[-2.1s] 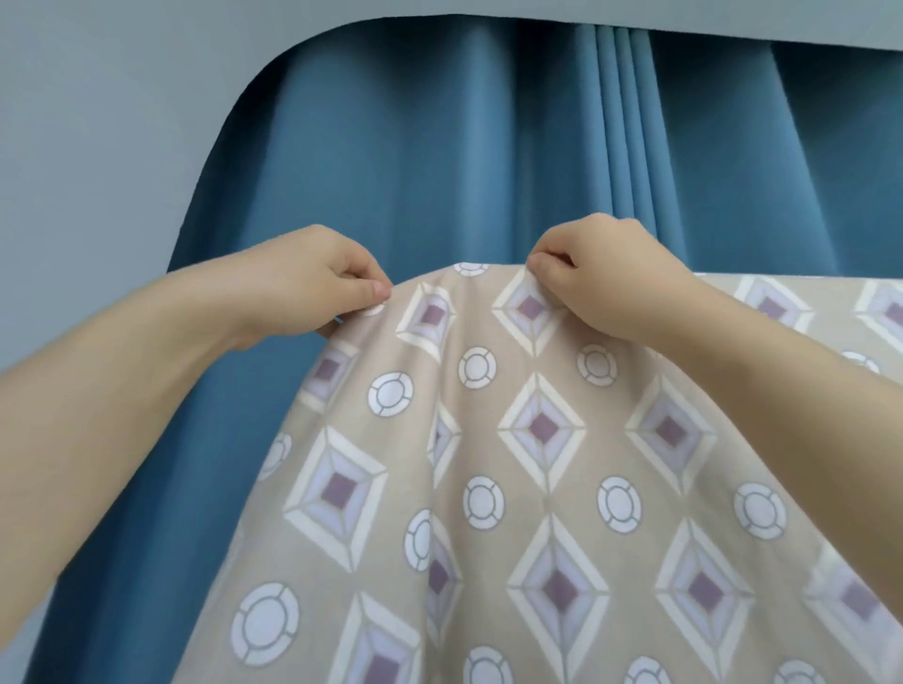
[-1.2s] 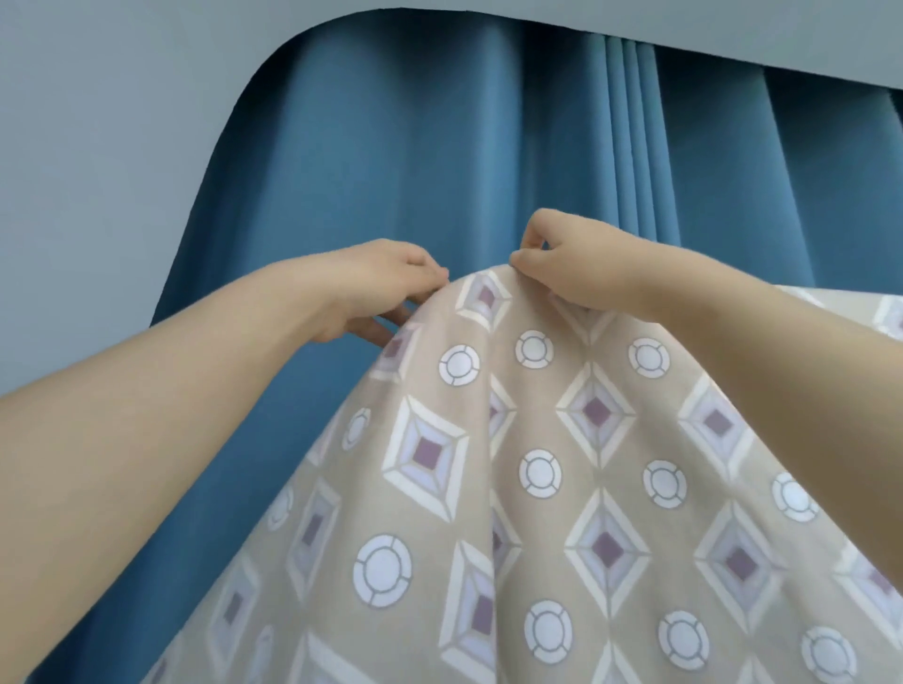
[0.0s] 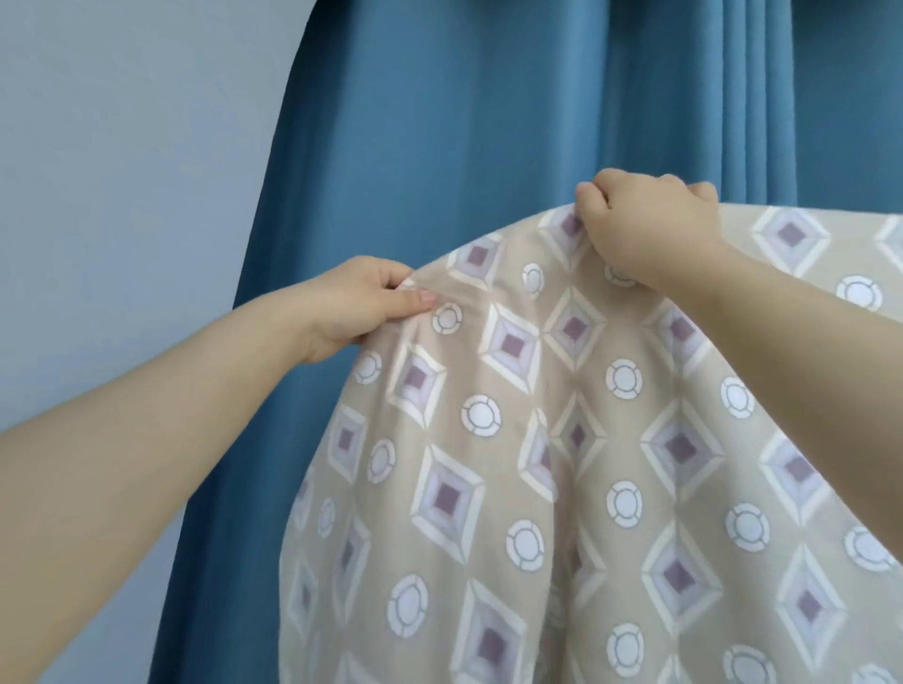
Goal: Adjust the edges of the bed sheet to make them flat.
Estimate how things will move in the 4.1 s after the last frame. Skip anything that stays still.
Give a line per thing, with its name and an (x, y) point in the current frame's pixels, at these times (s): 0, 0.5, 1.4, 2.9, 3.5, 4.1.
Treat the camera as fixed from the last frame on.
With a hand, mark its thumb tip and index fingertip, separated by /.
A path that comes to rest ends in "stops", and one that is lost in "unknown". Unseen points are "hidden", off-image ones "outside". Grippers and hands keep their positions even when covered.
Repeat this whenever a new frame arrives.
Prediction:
beige diamond-patterned bed sheet: (586, 458) (536, 455) (505, 457) (552, 459) (592, 471) (576, 458)
left hand: (440, 298)/(440, 314) (410, 364)/(426, 340) (219, 390)/(231, 368) (396, 433)/(405, 466) (394, 351)/(392, 383) (415, 326)/(392, 317)
right hand: (598, 181)/(600, 217) (555, 195)/(555, 214) (440, 269)/(426, 239) (453, 262)/(428, 269) (464, 247)/(456, 247) (474, 217)/(457, 236)

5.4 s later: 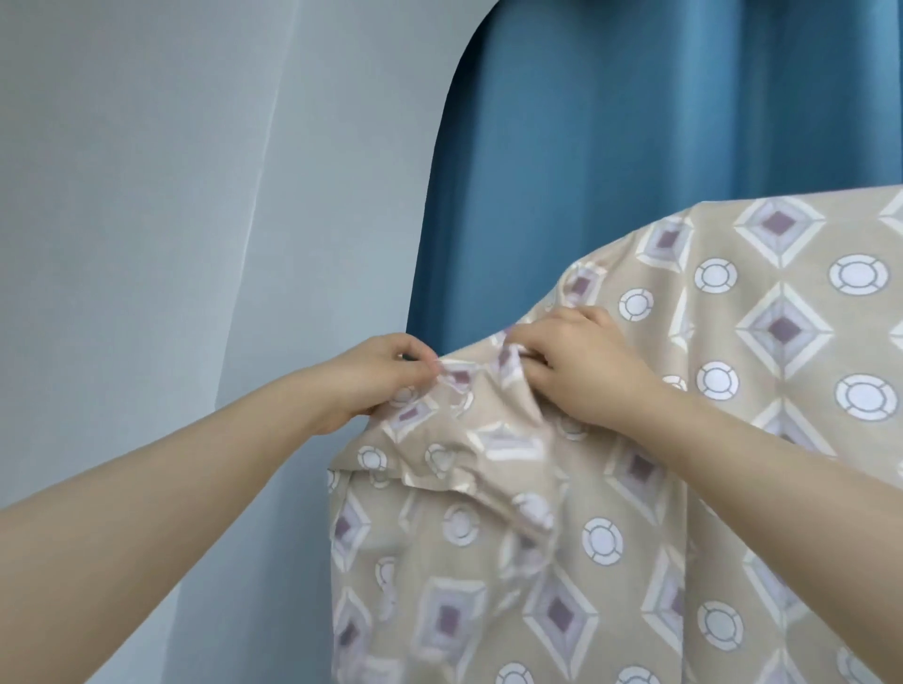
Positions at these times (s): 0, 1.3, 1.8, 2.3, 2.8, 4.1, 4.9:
beige diamond-patterned bed sheet: (635, 472) (577, 439) (524, 420) (549, 410) (573, 398) (664, 399) (800, 453)
left hand: (445, 365)/(446, 374) (352, 243)/(367, 234) (331, 232)/(352, 193) (350, 195)/(354, 194) (397, 189)/(386, 207) (473, 221)/(476, 243) (633, 295)/(638, 350)
right hand: (509, 346)/(513, 373) (511, 259)/(522, 281) (550, 225)/(535, 212) (613, 206)/(602, 214) (608, 181)/(602, 182) (729, 167)/(715, 184) (735, 183)/(736, 185)

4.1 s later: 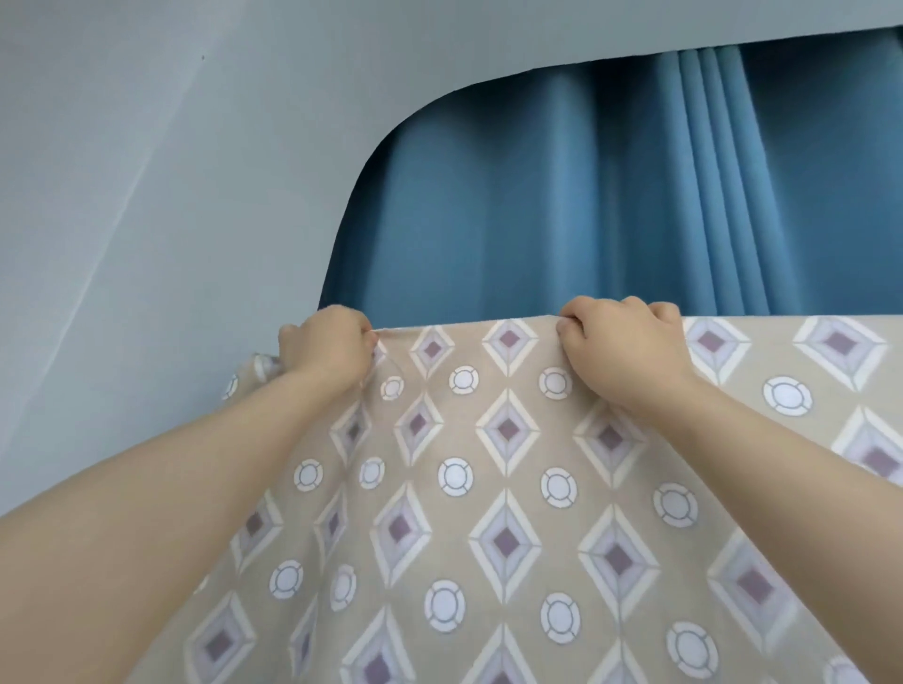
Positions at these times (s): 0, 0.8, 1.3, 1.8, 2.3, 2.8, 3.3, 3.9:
beige diamond-patterned bed sheet: (536, 508) (642, 565) (672, 630) outside outside outside outside outside
left hand: (364, 327)/(367, 346) (502, 410)/(508, 463) (496, 491)/(473, 439) outside outside outside unknown
right hand: (573, 305)/(566, 314) (576, 320)/(580, 318) (574, 398)/(564, 347) outside/(547, 624) outside outside unknown

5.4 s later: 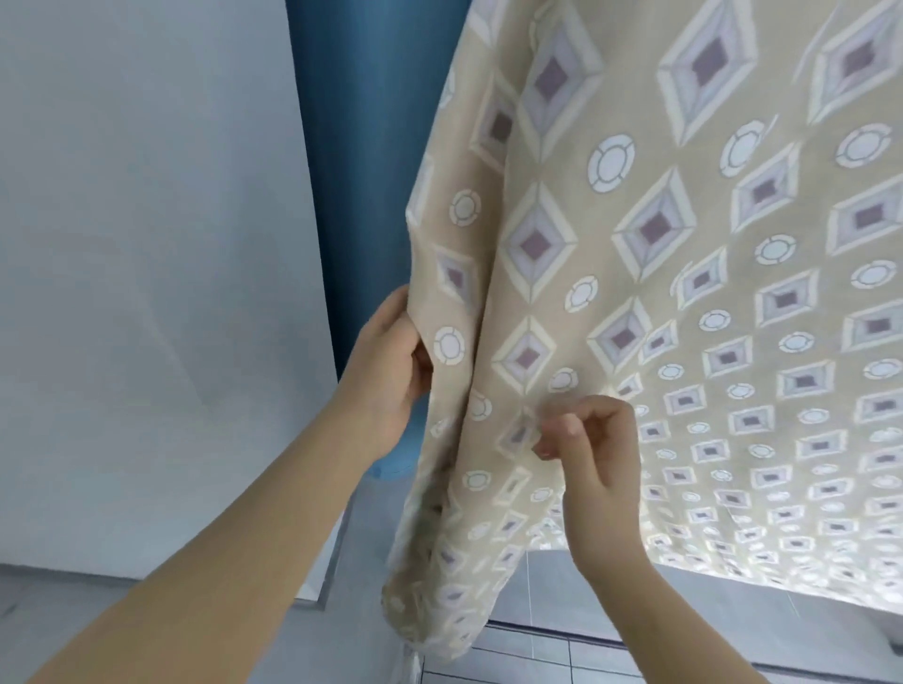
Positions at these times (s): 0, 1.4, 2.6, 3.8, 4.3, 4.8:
beige diamond-patterned bed sheet: (656, 310) (763, 286) (737, 269) (376, 103) (513, 206) (700, 270)
left hand: (444, 297)/(465, 294) (538, 264)/(544, 267) (522, 260)/(536, 255) outside/(223, 31) (248, 140)/(238, 127) (453, 175)/(459, 188)
right hand: (553, 416)/(561, 417) (679, 384)/(684, 387) (618, 372)/(614, 366) (221, 223)/(139, 200) (374, 339)/(356, 294) (537, 405)/(521, 384)

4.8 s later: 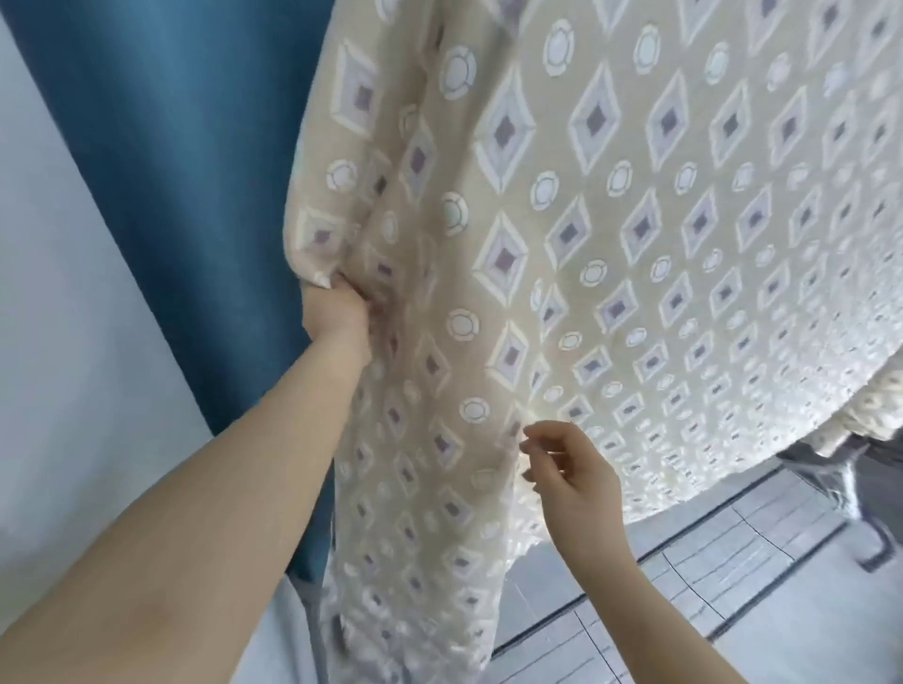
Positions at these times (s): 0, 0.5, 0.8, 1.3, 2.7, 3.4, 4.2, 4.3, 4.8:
beige diamond-patterned bed sheet: (578, 282) (621, 297) (597, 325) (582, 359) (601, 273) (601, 273) outside outside outside
left hand: (341, 269)/(342, 275) (449, 413)/(456, 429) (445, 488)/(461, 496) (545, 608)/(564, 613) outside outside outside outside outside
right hand: (532, 446)/(520, 437) (535, 461)/(525, 450) (523, 501)/(511, 486) (565, 574)/(556, 556) outside outside outside outside outside

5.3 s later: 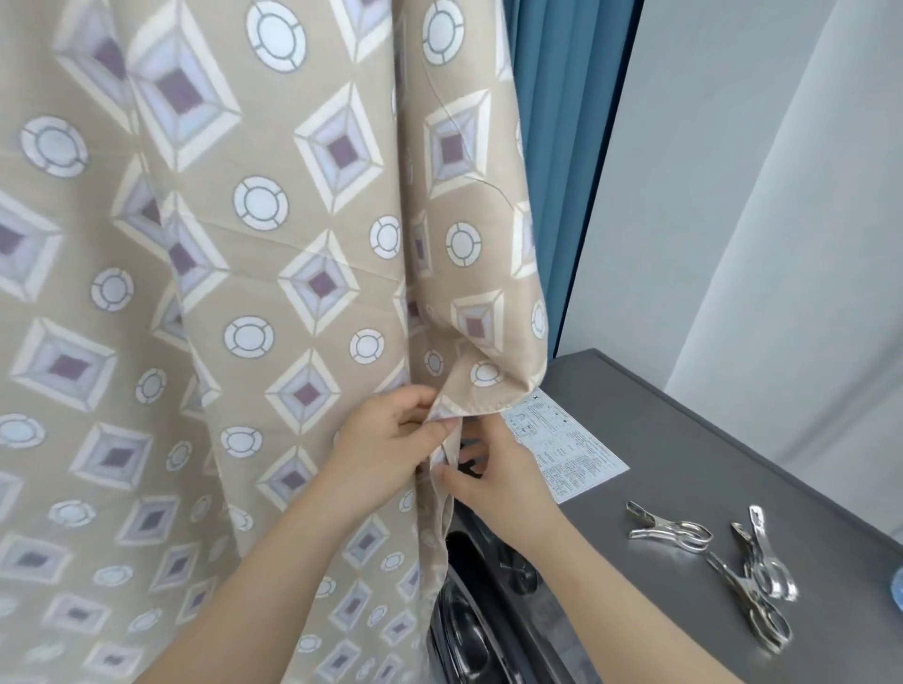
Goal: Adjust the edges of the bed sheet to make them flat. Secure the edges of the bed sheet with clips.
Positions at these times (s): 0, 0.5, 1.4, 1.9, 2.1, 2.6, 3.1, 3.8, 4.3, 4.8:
beige diamond-patterned bed sheet: (254, 317) (307, 319) (362, 292) (264, 230) (203, 175) (86, 118) (48, 41) outside outside (135, 1)
left hand: (453, 419)/(466, 406) (502, 376)/(532, 367) (598, 368)/(590, 333) (478, 264)/(496, 209) (420, 201)/(448, 174) (287, 80)/outside (326, 8)/outside outside outside (427, 6)/(445, 1)
right hand: (433, 461)/(439, 410) (648, 377)/(624, 385) (624, 390)/(607, 367) (572, 285)/(610, 264) (493, 213)/(494, 199) (422, 127)/(438, 153) (424, 28)/outside outside outside outside

